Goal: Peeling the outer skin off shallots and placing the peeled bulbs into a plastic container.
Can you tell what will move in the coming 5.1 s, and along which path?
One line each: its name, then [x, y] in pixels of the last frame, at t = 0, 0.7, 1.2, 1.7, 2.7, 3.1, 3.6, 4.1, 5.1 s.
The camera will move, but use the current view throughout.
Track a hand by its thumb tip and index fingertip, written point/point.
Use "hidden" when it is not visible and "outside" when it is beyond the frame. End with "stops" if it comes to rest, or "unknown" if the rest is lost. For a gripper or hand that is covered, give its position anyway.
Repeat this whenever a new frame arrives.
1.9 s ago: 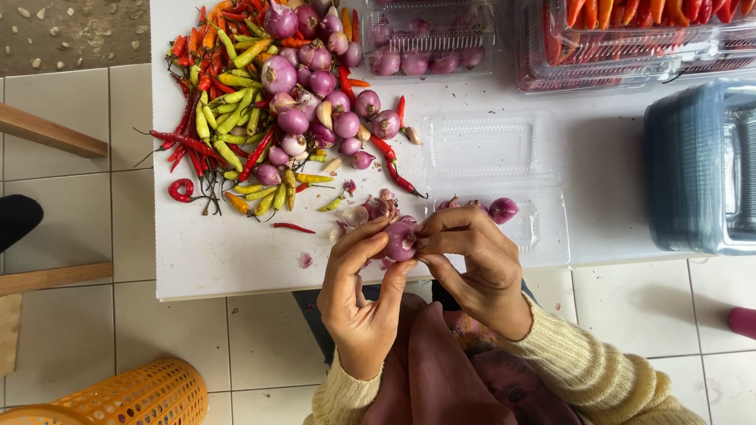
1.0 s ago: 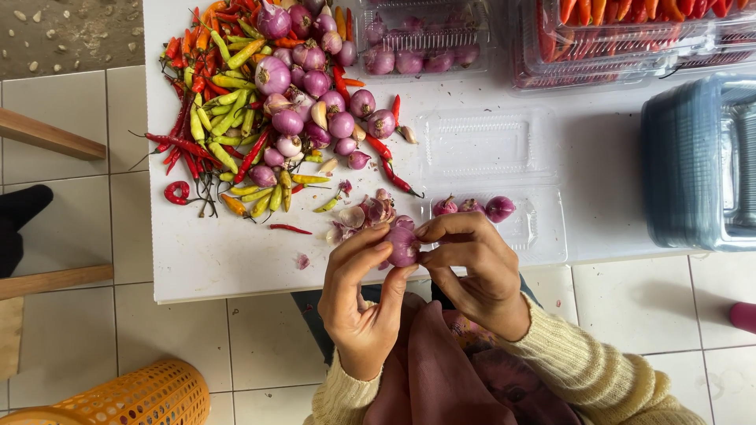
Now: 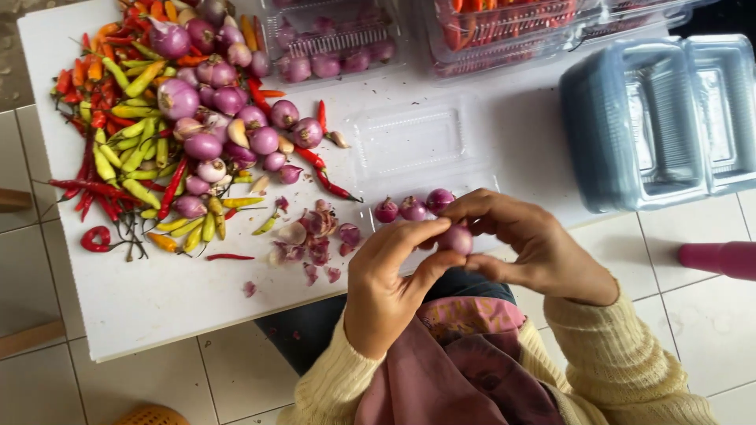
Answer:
round purple shallot: [455, 241] [471, 194] [463, 193] [472, 189] stops
small purple shallot: hidden hidden hidden hidden [304, 250] [365, 273] [368, 275] [354, 271] [425, 237]
left hand: [458, 253]/[444, 225] [441, 204]/[452, 185] [435, 208]/[448, 181] [315, 251]/[310, 251] [284, 273]/[261, 252] [353, 294]/[344, 266] [365, 295]/[353, 264] [331, 285]/[337, 263] [395, 244]/[391, 232]
right hand: [467, 265]/[448, 216] [478, 213]/[478, 177] [471, 210]/[470, 174] [457, 212]/[463, 203] [304, 273]/[296, 245] [381, 294]/[368, 273] [382, 273]/[372, 267] [392, 250]/[375, 270] [434, 246]/[429, 235]

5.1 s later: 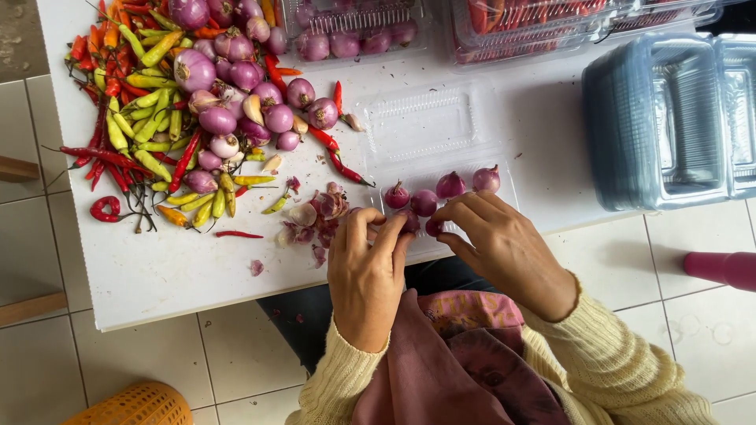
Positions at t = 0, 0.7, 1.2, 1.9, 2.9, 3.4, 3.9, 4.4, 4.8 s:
dark purple streaked shallot: [321, 113] [319, 116] [332, 130] [411, 244] [400, 251] [475, 207] [452, 216] stops
left hand: [405, 230]/[402, 217] [330, 237]/[330, 227] [312, 241]/[307, 230] [397, 262]/[390, 236] [397, 273]/[383, 259] [418, 241]/[414, 219] [424, 228]/[420, 212] [335, 233]/[334, 224] [298, 246]/[297, 239]
right hand: [444, 234]/[440, 222] [337, 133]/[323, 119] [329, 154]/[319, 124] [444, 234]/[416, 228] [422, 258]/[414, 237] [481, 227]/[491, 187] [460, 224]/[464, 207] [341, 163]/[342, 150] [281, 136]/[278, 103]

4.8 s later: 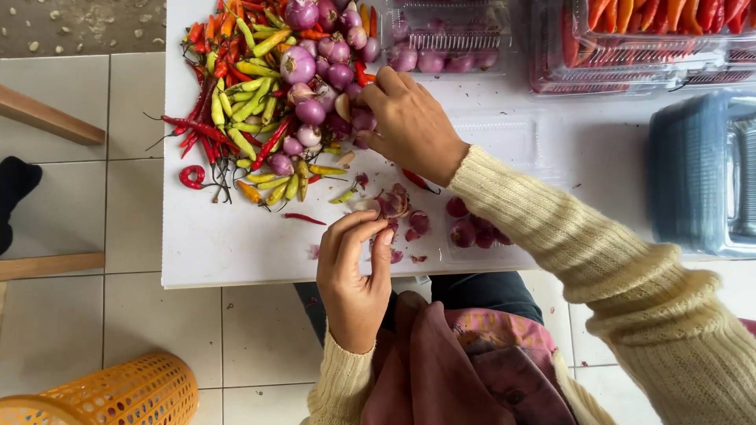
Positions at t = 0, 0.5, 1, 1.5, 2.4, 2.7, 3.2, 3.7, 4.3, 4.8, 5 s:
smooth light purple shallot: [363, 119] [479, 191] [583, 226] [575, 226] [548, 232] [544, 227] hidden hidden hidden [542, 230] [542, 230]
pinkish purple shallot: [383, 99] [383, 99] [383, 99] [383, 99] [383, 99] [383, 99] [383, 99] [381, 105] [461, 257] [479, 263] [480, 265]
left hand: [383, 231]/[383, 225] [441, 238]/[436, 224] [493, 238]/[491, 223] [540, 254]/[533, 231] [525, 247]/[517, 228] [522, 248]/[514, 228] [441, 232]/[430, 235] [381, 234]/[381, 226] [471, 278]/[450, 241] [493, 282]/[476, 246] [490, 281]/[477, 247]
right hand: [362, 133]/[368, 103] [502, 178]/[468, 172] [601, 246]/[588, 211] [582, 239]/[586, 216] [549, 240]/[558, 226] [545, 244]/[556, 231] [433, 149]/[449, 156] [372, 119]/[378, 97] [486, 272]/[463, 232] [508, 276]/[485, 240] [508, 277]/[486, 241]

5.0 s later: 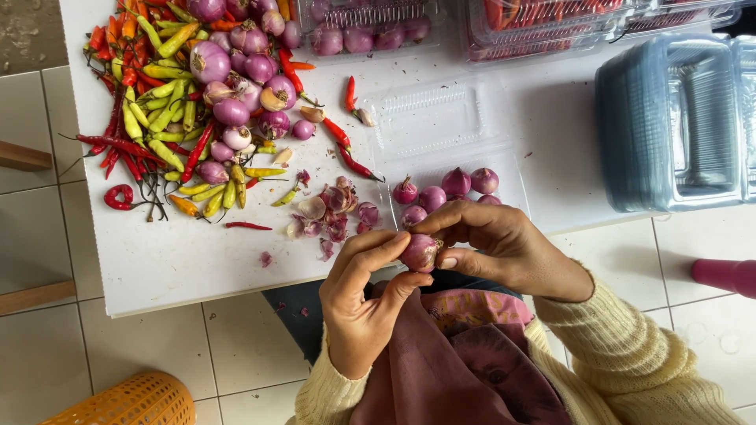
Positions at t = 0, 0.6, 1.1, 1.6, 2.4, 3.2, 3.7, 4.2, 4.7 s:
pinkish purple shallot: [419, 253] [414, 257] [407, 256] [422, 250] [386, 245] [335, 250] stops
left hand: [427, 270]/[404, 238] [408, 275]/[400, 240] [408, 279]/[387, 243] [402, 265]/[399, 245] [391, 266]/[363, 230] [344, 269]/[316, 246] [342, 268]/[320, 238] [349, 269]/[328, 242] [343, 267]/[324, 237]
right hand: [443, 264]/[419, 228] [438, 269]/[424, 234] [429, 275]/[414, 226] [443, 273]/[421, 225] [408, 258]/[389, 216] [347, 239]/[342, 238] [349, 246]/[344, 232] [357, 227]/[355, 232] [357, 240]/[354, 233]

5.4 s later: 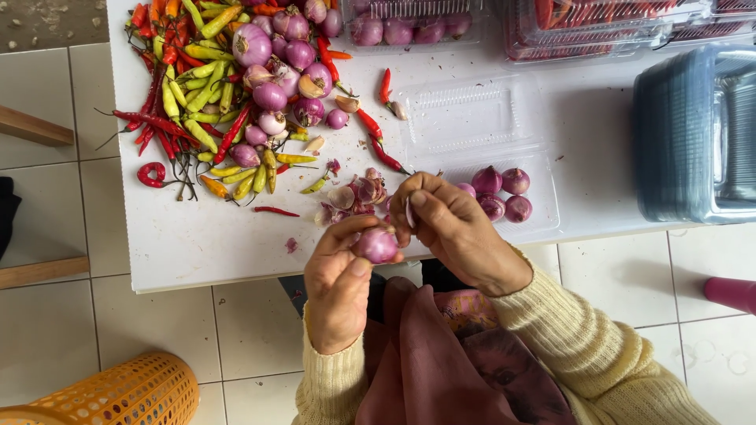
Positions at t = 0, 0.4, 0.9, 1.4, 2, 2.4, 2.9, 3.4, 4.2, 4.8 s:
pinkish purple shallot: [376, 246] [347, 216] [351, 222] [358, 223] [361, 225] [361, 224] [356, 220] [362, 224] [339, 219] [347, 221]
left hand: [366, 261]/[373, 220] [349, 237]/[326, 210] [359, 240]/[334, 218] [369, 237]/[342, 217] [374, 236]/[346, 219] [369, 242]/[341, 220] [365, 240]/[338, 225] [350, 240]/[344, 216] [322, 233]/[328, 203] [349, 235]/[330, 218]
right hand: [412, 194]/[397, 207] [368, 209]/[368, 197] [368, 209]/[365, 211] [372, 210]/[368, 209] [369, 211]/[369, 211] [384, 195]/[378, 197] [373, 213]/[357, 206] [382, 195]/[374, 196] [373, 183]/[364, 175] [363, 215]/[345, 200]

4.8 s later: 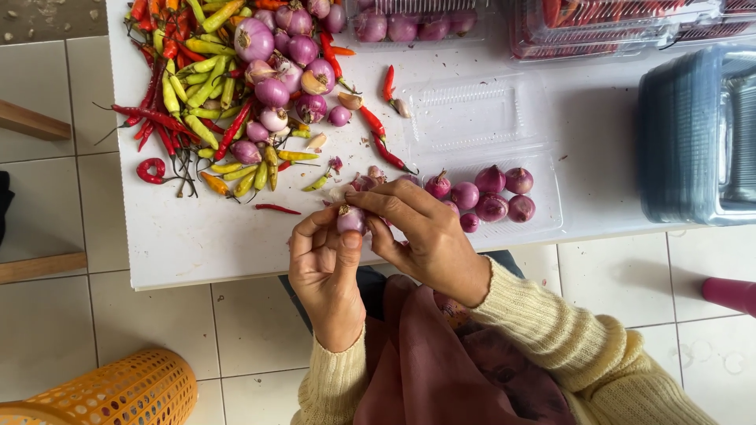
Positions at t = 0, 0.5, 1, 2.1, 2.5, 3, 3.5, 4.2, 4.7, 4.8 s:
pinkish purple shallot: [351, 221] [355, 220] [358, 224] [346, 217] [352, 224] [329, 218] [412, 228] [573, 191] [562, 195] [558, 196]
left hand: [352, 234]/[333, 217] [337, 229]/[339, 208] [350, 234]/[349, 202] [345, 229]/[335, 194] [332, 235]/[334, 196] [313, 230]/[318, 212] [386, 241]/[381, 229] [531, 223]/[549, 209] [545, 236]/[555, 213] [543, 238]/[554, 213]
right hand: [368, 215]/[350, 200] [364, 241]/[355, 196] [380, 200]/[368, 204] [363, 206]/[350, 199] [376, 193]/[369, 194] [362, 202]/[367, 197] [423, 252]/[420, 212] [573, 205]/[585, 183] [566, 205]/[565, 187] [565, 204]/[565, 190]

